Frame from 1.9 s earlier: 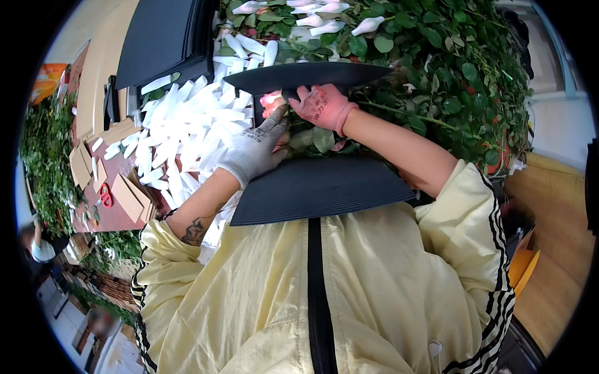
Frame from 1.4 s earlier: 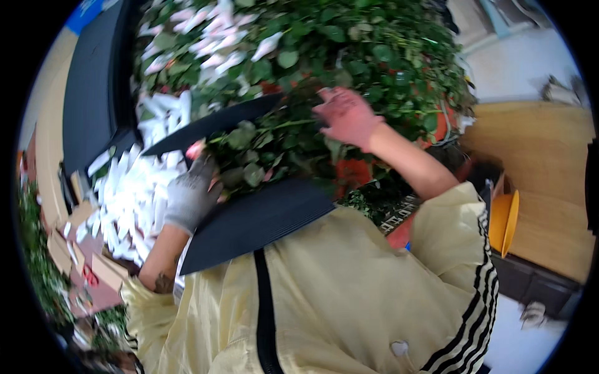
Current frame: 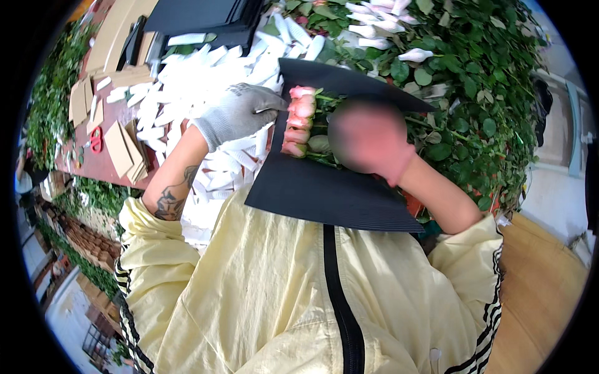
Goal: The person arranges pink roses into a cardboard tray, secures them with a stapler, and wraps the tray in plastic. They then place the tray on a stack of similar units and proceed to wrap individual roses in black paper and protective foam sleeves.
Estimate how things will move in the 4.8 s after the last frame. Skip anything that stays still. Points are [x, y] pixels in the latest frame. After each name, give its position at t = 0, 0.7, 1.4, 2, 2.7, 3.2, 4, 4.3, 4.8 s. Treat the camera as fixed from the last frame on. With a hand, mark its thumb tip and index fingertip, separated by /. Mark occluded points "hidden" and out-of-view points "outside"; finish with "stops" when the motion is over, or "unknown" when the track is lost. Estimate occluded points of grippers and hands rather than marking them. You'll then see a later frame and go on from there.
black corrugated paper sheet: [195, 13] [195, 13] outside [276, 38] [372, 74] [348, 82] [375, 39] [364, 59] [371, 67]
small brown cardboard piece: [119, 150] [119, 150] [119, 150] [119, 150] [119, 150] [119, 150] [119, 150] [119, 150] [106, 143]
left hand: [271, 116]/[282, 107] [147, 49]/[145, 19] [131, 44]/[139, 22] [184, 96]/[149, 52] [187, 88]/[235, 76] [285, 117]/[277, 127] [346, 12]/outside [169, 68]/[145, 55] [114, 144]/[104, 143]
right hand: [340, 143]/[339, 127] [360, 165]/[349, 143] outside/[307, 14] outside [436, 132]/[455, 110] [417, 144]/[434, 120] [329, 157]/[320, 132] [329, 156]/[323, 132] [333, 163]/[327, 137]

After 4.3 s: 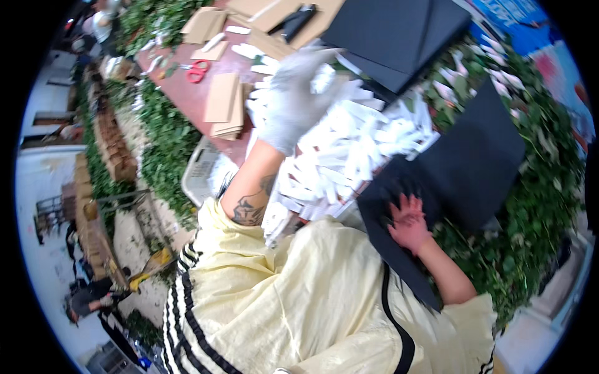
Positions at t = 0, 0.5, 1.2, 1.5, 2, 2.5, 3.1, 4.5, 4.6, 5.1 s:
black corrugated paper sheet: [454, 168] [455, 176] [452, 166] [465, 165] [464, 168] [464, 168] [464, 168] [485, 186] [474, 202] [444, 182]
small brown cardboard piece: [221, 97] [222, 84] [389, 195] [395, 192] [394, 190] [387, 202] [385, 191] hidden hidden [498, 248]
small brown cardboard pieces: hidden hidden hidden hidden hidden [392, 179] [244, 106] stops
left hand: [340, 83]/[324, 51] [231, 92]/[218, 81] [383, 206]/[391, 199] [382, 219]/[387, 181] [381, 213]/[387, 181] [369, 195]/[381, 169] [337, 160]/[331, 157] [447, 164]/[461, 143] [440, 162]/[422, 164] [378, 178]/[369, 188]
right hand: [385, 225]/[390, 204] [383, 233]/[390, 209] [401, 203]/[404, 182] [397, 213]/[406, 174] [401, 218]/[406, 175] [400, 210]/[398, 187] [406, 207]/[402, 184] [531, 263]/[538, 254] [517, 281]/[507, 252] [414, 245]/[418, 220]

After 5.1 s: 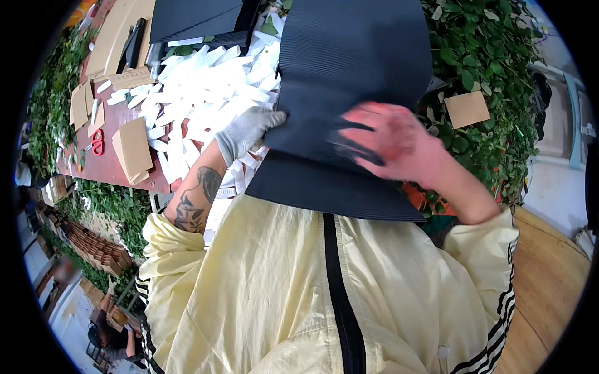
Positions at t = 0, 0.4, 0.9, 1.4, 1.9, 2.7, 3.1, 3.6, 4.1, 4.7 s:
black corrugated paper sheet: [351, 75] [362, 64] [328, 45] [334, 66] [349, 70] [341, 62] [342, 50] [318, 92] [324, 86] [346, 81]
small brown cardboard piece: [466, 109] [466, 109] [466, 109] [475, 114] [319, 122] [310, 121] [314, 122] [314, 125] [320, 128] [315, 124]
left hand: [282, 115]/[282, 129] [281, 140]/[265, 140] [284, 111]/[271, 109] [288, 110]/[277, 102] [286, 115]/[266, 114] [287, 139]/[283, 119] [296, 148]/[309, 123] [295, 148]/[306, 124] [313, 145]/[317, 126] [395, 2]/outside
right hand: [356, 157]/[343, 130] [319, 147]/[310, 118] [425, 140]/[417, 116] [484, 115]/[481, 102] [328, 119]/[326, 121] [322, 123]/[335, 122] [329, 75]/[333, 45] [312, 83]/[314, 87] outside unknown

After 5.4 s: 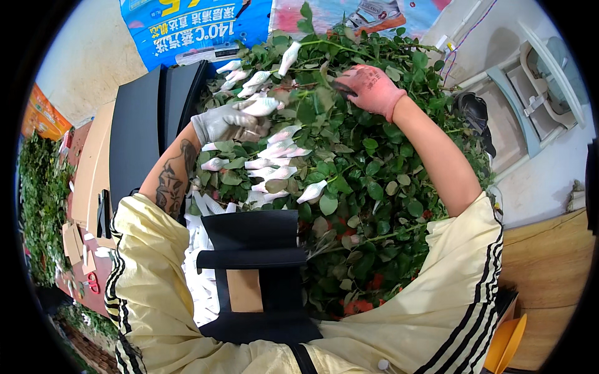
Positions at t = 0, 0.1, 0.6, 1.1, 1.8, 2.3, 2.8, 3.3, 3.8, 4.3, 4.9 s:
rose in white foam sleeve: [314, 47] [313, 27] [318, 31] [313, 86] [369, 141] [346, 112] [409, 146] [315, 171] [306, 211] [363, 149] [325, 172]
rose in white foam sleeve: [276, 105] [285, 85] [298, 115] hidden hidden hidden hidden hidden hidden hidden hidden
rose in white foam sleeve: hidden hidden hidden hidden hidden hidden hidden hidden hidden [268, 166] [257, 171]
left hand: [256, 122]/[271, 108] [269, 128]/[276, 110] [296, 142]/[293, 136] [303, 174]/[298, 151] [247, 134]/[252, 124] [254, 112]/[260, 97] [403, 159]/[392, 155] [281, 168]/[285, 174] [286, 218]/[290, 219] [279, 153]/[281, 123] [262, 162]/[271, 159]
right hand: [349, 97]/[337, 83] [350, 87]/[339, 70] [358, 106]/[348, 97] [339, 89]/[337, 75] [574, 159]/[573, 158] unknown

